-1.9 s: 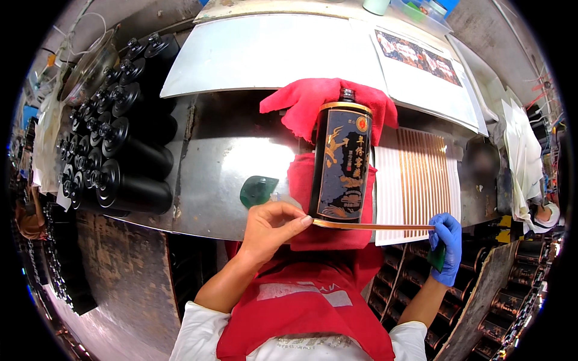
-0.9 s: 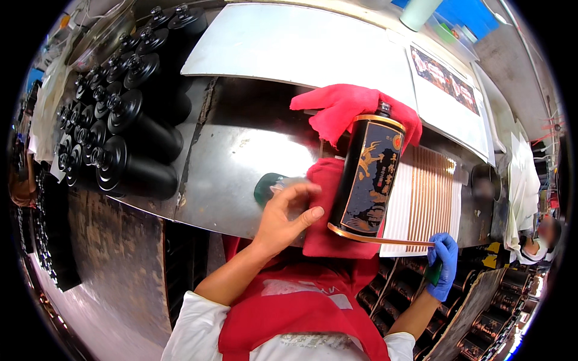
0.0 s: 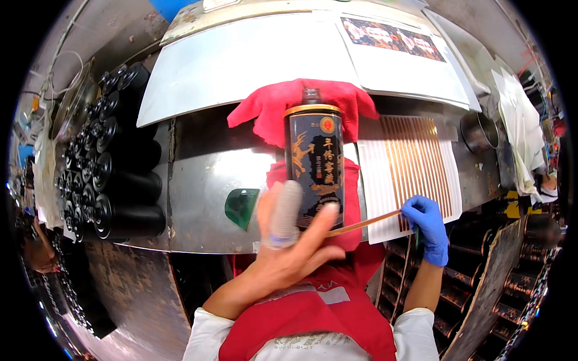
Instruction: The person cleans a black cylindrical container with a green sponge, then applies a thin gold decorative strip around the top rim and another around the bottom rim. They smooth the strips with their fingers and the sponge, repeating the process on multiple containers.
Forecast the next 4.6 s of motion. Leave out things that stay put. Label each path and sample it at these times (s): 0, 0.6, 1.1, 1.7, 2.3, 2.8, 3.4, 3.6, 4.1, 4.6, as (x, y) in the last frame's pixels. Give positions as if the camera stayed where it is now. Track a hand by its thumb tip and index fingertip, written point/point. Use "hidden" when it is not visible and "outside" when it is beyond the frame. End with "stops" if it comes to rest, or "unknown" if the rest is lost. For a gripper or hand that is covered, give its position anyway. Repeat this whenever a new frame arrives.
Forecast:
thin gold strip: (348, 228) (334, 231) (317, 237) (326, 234) (319, 236) (315, 237) (321, 233) (314, 233) (314, 235) (323, 234)
green rectangular scraper: (417, 238) (394, 246) (373, 255) (370, 259) (360, 267) (361, 262) (357, 265) (356, 264) (356, 263) (386, 219)
left hand: (335, 255)/(328, 206) (331, 240)/(340, 191) (316, 235)/(293, 190) (332, 234)/(336, 182) (334, 242)/(309, 178) (319, 249)/(285, 179) (318, 235)/(286, 172) (323, 228)/(290, 169) (330, 229)/(293, 169) (323, 232)/(300, 168)
right hand: (404, 209)/(405, 210) (377, 215)/(380, 216) (352, 224)/(354, 223) (346, 229)/(347, 228) (337, 235)/(340, 233) (341, 230)/(342, 229) (335, 229)/(337, 229) (334, 228)/(337, 229) (335, 229)/(338, 229) (405, 199)/(388, 195)

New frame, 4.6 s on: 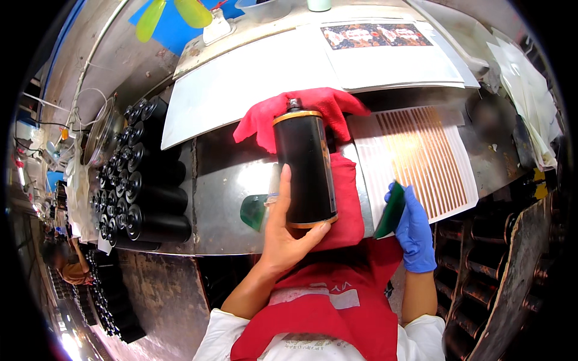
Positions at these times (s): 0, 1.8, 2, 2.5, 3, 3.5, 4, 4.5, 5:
green rectangular scraper: (390, 212) (382, 262) (386, 267) (416, 268) (360, 236) (361, 236) (346, 242) (332, 245) (351, 235)
left hand: (320, 225)/(290, 169) (283, 234)/(260, 178) (289, 232)/(269, 172) (329, 239)/(311, 176) (321, 219)/(306, 169) (303, 225)/(270, 176) (307, 225)/(272, 171) (317, 233)/(278, 175) (305, 222)/(308, 186)
right hand: (407, 190)/(391, 188) (387, 259)/(384, 260) (391, 262)/(386, 263) (417, 263)/(424, 245) (360, 233)/(369, 213) (358, 238)/(370, 214) (347, 245)/(359, 221) (338, 244)/(349, 220) (351, 232)/(359, 213)

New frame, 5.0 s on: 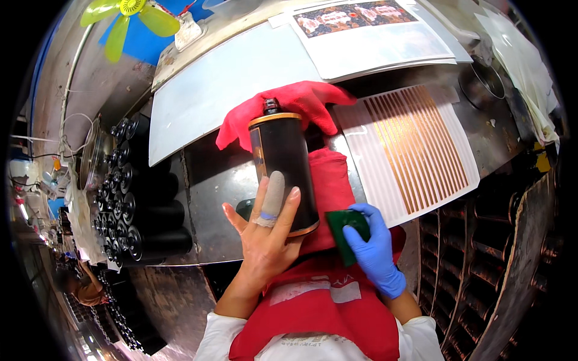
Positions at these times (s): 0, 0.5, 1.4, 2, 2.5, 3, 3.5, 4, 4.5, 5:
black bottle with gold rims: (284, 171) (287, 172) (286, 171) (288, 171) (288, 171) (291, 170) (296, 246) hidden hidden hidden
green rectangular scraper: (347, 233) (360, 236) (334, 240) (351, 224) (385, 204) (302, 114) (332, 216) hidden (560, 194) (532, 162)
left hand: (298, 224)/(295, 190) (290, 228)/(262, 194) (298, 224)/(265, 185) (308, 249)/(271, 218) (332, 243)/(343, 230) (252, 253)/(241, 242) (247, 269)/(240, 266) (246, 249)/(247, 246) (222, 219)/(212, 210) (136, 235)/(126, 227)
right hand: (347, 230)/(354, 208) (353, 235)/(364, 215) (340, 235)/(347, 213) (352, 218)/(360, 200) (391, 194)/(392, 180) (269, 104)/(276, 95) (278, 179)/(293, 157) unknown

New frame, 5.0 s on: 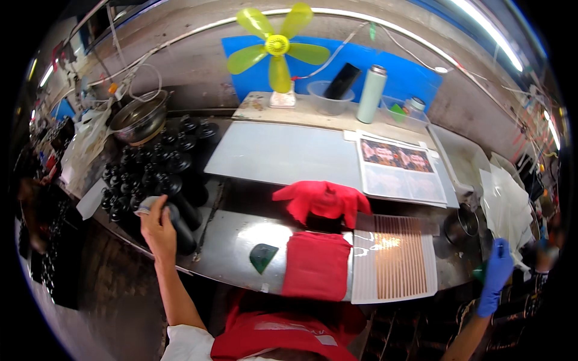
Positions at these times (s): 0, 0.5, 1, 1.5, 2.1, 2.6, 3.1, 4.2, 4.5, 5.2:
black cylindrical bottle: (176, 231) (293, 254) (315, 236) (321, 237) (321, 237) (324, 235) (321, 229) (321, 229) (321, 232) (320, 236)
green rectangular scraper: (480, 273) (461, 257) (441, 239) (419, 222) (431, 182) (422, 218) (373, 269) (355, 242) (355, 241) (344, 277)
ornate printed decal label: (415, 160) (415, 160) (415, 160) (415, 160) (423, 163) (407, 185) (329, 257) (323, 238) (324, 241) (319, 243)
left hand: (163, 211)/(160, 199) (284, 237)/(286, 211) (317, 264)/(298, 219) (322, 261)/(303, 216) (328, 259)/(302, 220) (335, 256)/(305, 215) (282, 235)/(309, 228) (305, 211)/(305, 208) (311, 216)/(307, 207) (313, 234)/(305, 211)
right hand: (497, 245)/(498, 246) (319, 290)/(328, 247) (322, 263)/(330, 247) (414, 197)/(420, 193) (437, 162)/(442, 165) (418, 183)/(418, 177) (351, 239)/(350, 226) (341, 211)/(343, 215) (346, 211)/(347, 215) (334, 247)/(338, 231)

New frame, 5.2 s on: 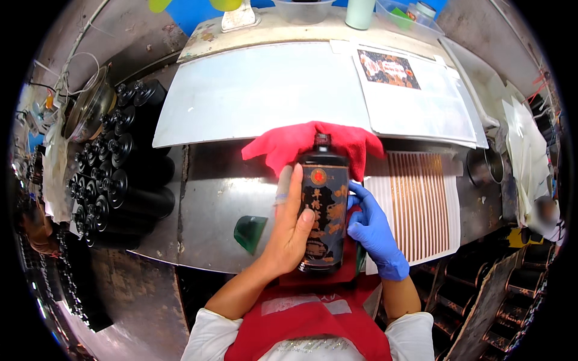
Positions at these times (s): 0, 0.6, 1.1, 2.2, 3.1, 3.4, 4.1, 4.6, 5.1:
green rectangular scraper: (359, 257) (358, 268) (359, 266) (320, 161) (362, 198) (368, 207) (363, 217) (355, 231) (371, 161)
green rounded scraper: (250, 233) (250, 233) (250, 233) (257, 224) (293, 191) (292, 200) (292, 221) (291, 236) (262, 221)
left hand: (310, 209)/(296, 169) (312, 213)/(297, 171) (311, 208)/(296, 164) (267, 228)/(248, 200) (294, 173)/(287, 168) (281, 179)/(275, 176) (287, 207)/(278, 201) (293, 221)/(283, 211) (263, 213)/(255, 206)
right hand: (343, 219)/(347, 186) (336, 240)/(345, 197) (340, 236)/(348, 198) (340, 172)/(326, 161) (366, 187)/(372, 167) (376, 194)/(379, 180) (365, 208)/(369, 191) (355, 224)/(369, 203) (368, 168)/(382, 152)

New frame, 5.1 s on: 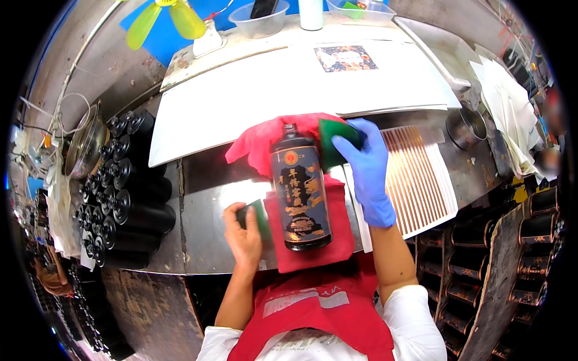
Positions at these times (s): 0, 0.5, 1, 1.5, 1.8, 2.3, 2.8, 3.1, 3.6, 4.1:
black cylindrical bottle: (301, 191) (296, 192) (294, 192) (296, 193) (295, 191) (296, 188) (302, 190) (302, 189) (292, 190) (279, 181)
thin gold strip: hidden hidden hidden hidden hidden hidden hidden hidden (447, 205) (401, 218)
green rectangular scraper: (337, 142) (320, 160) (314, 198) (331, 152) (300, 272) (381, 131) (425, 257) (440, 233) (459, 257) (456, 234)
green rounded scraper: (254, 218) (243, 228) stops
ornate printed decal label: (302, 195) (295, 196) (300, 194) (305, 193) (305, 192) (304, 190) (303, 192) (303, 191) (295, 194) (285, 186)
left hand: (254, 210)/(246, 206) (304, 254)/(281, 206) (306, 241)/(282, 210) (317, 246)/(284, 211) (317, 245)/(281, 208) (324, 254)/(280, 193) (306, 257)/(266, 196) (307, 259)/(267, 196) (310, 256)/(270, 193) (313, 257)/(283, 184)
right hand: (335, 148)/(345, 131) (323, 173)/(324, 160) (318, 207)/(314, 195) (325, 179)/(324, 164) (317, 272)/(304, 262) (392, 127)/(389, 108) (435, 230)/(435, 234) (445, 210)/(452, 214) (462, 227)/(458, 228) (438, 211)/(442, 206)

